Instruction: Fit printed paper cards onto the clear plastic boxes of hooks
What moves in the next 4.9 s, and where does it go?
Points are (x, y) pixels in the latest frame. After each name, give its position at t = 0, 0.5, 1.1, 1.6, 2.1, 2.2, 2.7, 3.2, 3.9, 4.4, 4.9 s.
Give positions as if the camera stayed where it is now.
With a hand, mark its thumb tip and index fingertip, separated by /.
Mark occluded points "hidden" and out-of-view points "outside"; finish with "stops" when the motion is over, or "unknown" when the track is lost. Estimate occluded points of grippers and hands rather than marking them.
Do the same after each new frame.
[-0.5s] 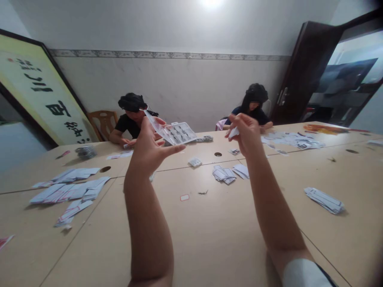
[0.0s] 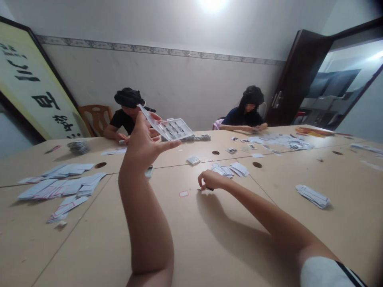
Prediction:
clear plastic box of hooks: (171, 128) (165, 129) (182, 132) (205, 136) (209, 137) (209, 137) (204, 137) (202, 137) (200, 137) stops
black printed card: (209, 188) (209, 191) (236, 146) (231, 148) (227, 149) (227, 149) (231, 148) (229, 151) (228, 155) (232, 154) (231, 155)
small fishing hook piece: (200, 190) (199, 190) (216, 127) (220, 134) (222, 132) (221, 132) (227, 133) stops
left hand: (182, 140)/(160, 120) (178, 141)/(157, 123) (191, 146)/(175, 125) (208, 152)/(198, 128) (206, 153)/(202, 128) (207, 152)/(202, 128) (216, 155)/(199, 126) stops
right hand: (199, 188)/(201, 186) (197, 189)/(198, 186) (211, 128)/(214, 132) (214, 129)/(217, 134) (216, 130)/(217, 135) (215, 129)/(217, 134) (218, 128)/(223, 130) (217, 127)/(218, 119) (219, 126)/(212, 123) (219, 125)/(218, 124) (220, 126)/(220, 131)

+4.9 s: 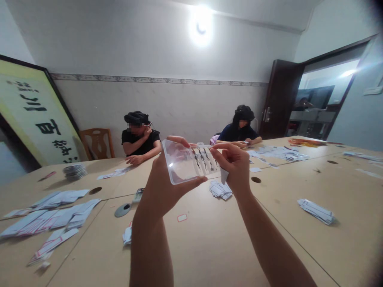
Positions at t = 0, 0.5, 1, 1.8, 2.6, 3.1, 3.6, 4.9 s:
clear plastic box of hooks: (192, 161) (190, 160) (194, 159) (198, 161) (198, 165) (197, 158) (196, 159) (185, 152)
black printed card: (224, 175) (231, 173) (234, 171) (230, 167) (222, 170) (224, 172) (229, 175) (209, 160)
left hand: (208, 179)/(190, 150) (204, 178)/(185, 148) (208, 176)/(188, 148) (209, 176)/(193, 150) (197, 178)/(192, 150) (199, 165)/(183, 140) (201, 167)/(188, 140) (186, 153)/(181, 143)
right hand: (211, 149)/(212, 153) (213, 149)/(214, 148) (214, 151)/(215, 163) (211, 151)/(216, 163) (200, 162)/(204, 168) (202, 159)/(204, 171) (203, 162)/(209, 175) (206, 158)/(211, 157)

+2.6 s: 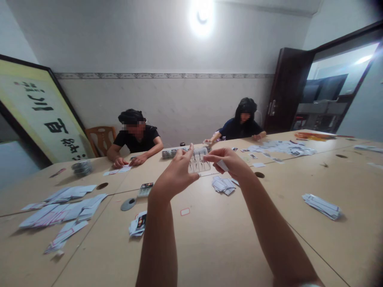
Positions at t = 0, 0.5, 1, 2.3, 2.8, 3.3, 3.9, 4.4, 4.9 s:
clear plastic box of hooks: (199, 160) (198, 154) (196, 155) (186, 148) (186, 153) (186, 160) stops
black printed card: (223, 165) (226, 167) (231, 171) (210, 156) (200, 151) (190, 155) stops
left hand: (198, 173)/(194, 146) (200, 160)/(184, 136) (202, 163)/(188, 135) (187, 148)/(182, 139) (188, 154)/(182, 144) (183, 152)/(181, 148) (181, 153)/(181, 149) (182, 152)/(182, 151) (182, 150)/(181, 151)
right hand: (201, 157)/(206, 164) (203, 155)/(206, 166) (204, 158)/(210, 170) (207, 154)/(212, 153) (195, 144)/(201, 147) (187, 150)/(189, 153) (190, 150)/(191, 154) stops

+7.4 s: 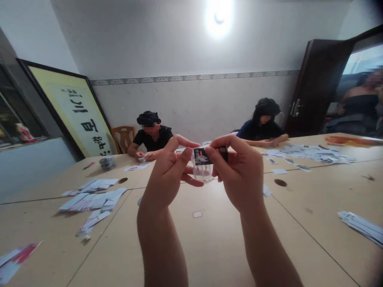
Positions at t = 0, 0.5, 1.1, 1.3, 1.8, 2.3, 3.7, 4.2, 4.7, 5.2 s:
right hand: (208, 148)/(210, 154) (208, 147)/(210, 152) (207, 149)/(210, 154) (208, 148)/(210, 153) (208, 148)/(210, 154) (207, 148)/(210, 153) (207, 148)/(209, 153) (207, 146)/(210, 151) (203, 145)/(211, 146) (201, 144)/(213, 143)

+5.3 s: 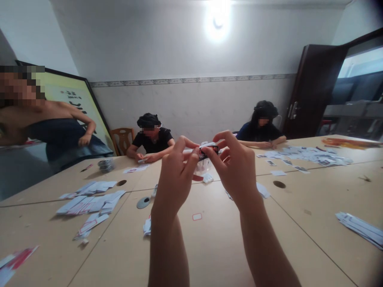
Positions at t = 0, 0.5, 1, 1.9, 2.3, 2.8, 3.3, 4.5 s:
clear plastic box of hooks: (206, 159) (205, 158) (202, 155) (209, 160) (208, 160) (206, 160) (198, 159) (204, 161)
black printed card: (209, 151) (208, 150) (203, 147) (208, 151) (208, 152) (205, 151) (198, 152) (202, 154)
left hand: (203, 149)/(199, 152) (203, 146)/(198, 151) (197, 144)/(190, 148) (202, 151)/(197, 154) (201, 150)/(196, 153) (196, 147)/(192, 151) (191, 148)/(186, 151) (196, 165)/(191, 150)
right hand: (203, 147)/(213, 146) (204, 148)/(210, 144) (209, 145)/(217, 153) (216, 144)/(224, 153) (214, 144)/(223, 154) (211, 143)/(225, 152) (206, 142)/(208, 148) (205, 179)/(199, 135)

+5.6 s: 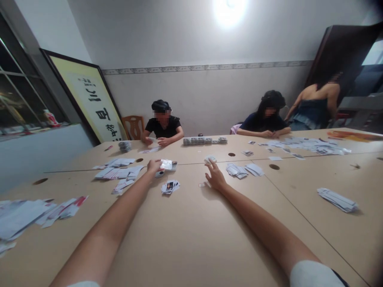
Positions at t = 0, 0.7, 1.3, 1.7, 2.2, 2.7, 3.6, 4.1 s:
left hand: (164, 156)/(163, 157) (174, 164)/(170, 162) (174, 180)/(172, 174) (167, 189)/(169, 186) (167, 190)/(169, 190) (167, 187)/(168, 188) (167, 186)/(170, 188) (169, 190)/(170, 190)
right hand: (207, 172)/(204, 165) (208, 174)/(204, 167) (208, 175)/(205, 168) (209, 175)/(205, 169) (209, 175)/(205, 170) (178, 199)/(172, 187) (175, 203)/(169, 192) (175, 203)/(170, 192)

